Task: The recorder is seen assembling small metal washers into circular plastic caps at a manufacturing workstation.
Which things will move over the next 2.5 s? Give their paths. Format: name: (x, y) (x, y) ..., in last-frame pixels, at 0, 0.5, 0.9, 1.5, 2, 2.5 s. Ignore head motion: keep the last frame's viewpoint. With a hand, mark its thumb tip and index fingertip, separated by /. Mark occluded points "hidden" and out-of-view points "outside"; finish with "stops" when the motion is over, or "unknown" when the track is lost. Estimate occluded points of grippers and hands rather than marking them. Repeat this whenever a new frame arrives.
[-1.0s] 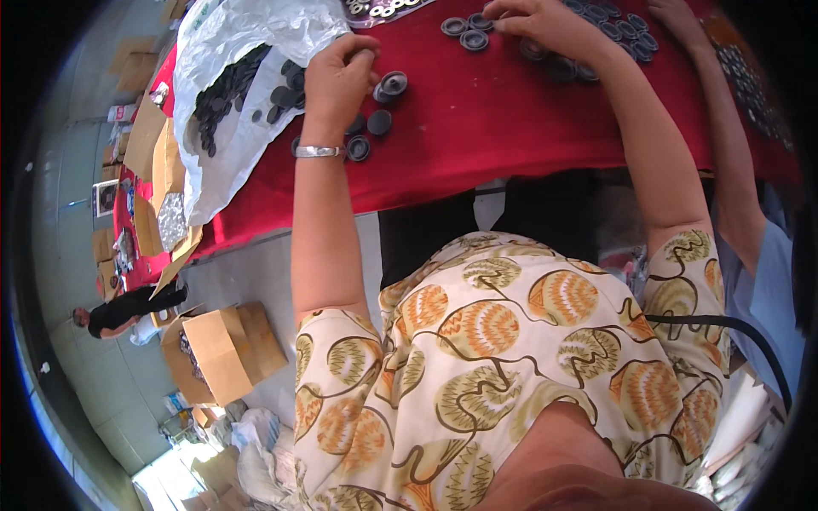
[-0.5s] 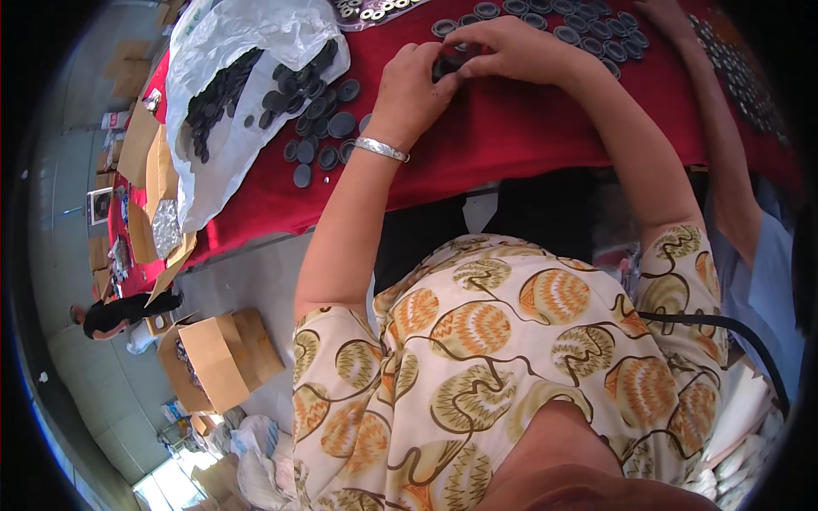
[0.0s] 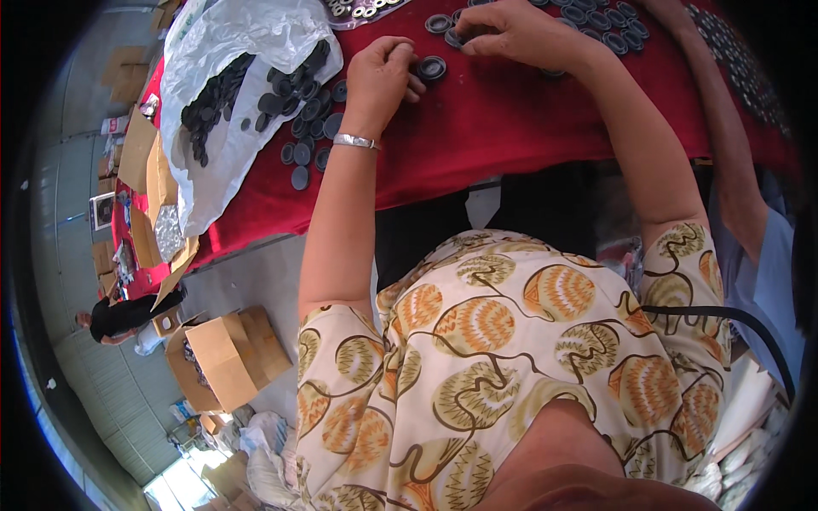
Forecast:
dark round plastic cap: (456, 37) (478, 32) (478, 32) hidden hidden hidden
dark round plastic cap: (432, 68) (485, 64) (485, 64) (407, 86) (492, 72) (492, 72)
light gray round plastic cap: (361, 123) (361, 123) (361, 123) (361, 123) (409, 56) (413, 54)
dark round plastic cap: (334, 125) (334, 125) (334, 125) (334, 125) (334, 125) (417, 57)
dark round plastic cap: (350, 151) (350, 151) (350, 151) (374, 122) (394, 102) (396, 97)
left hand: (414, 48)/(423, 49) (452, 83)/(458, 61) (348, 154)/(352, 139) (375, 130)/(372, 115) (399, 102)/(397, 83) (414, 96)/(401, 73)
right hand: (475, 48)/(465, 37) outside unknown

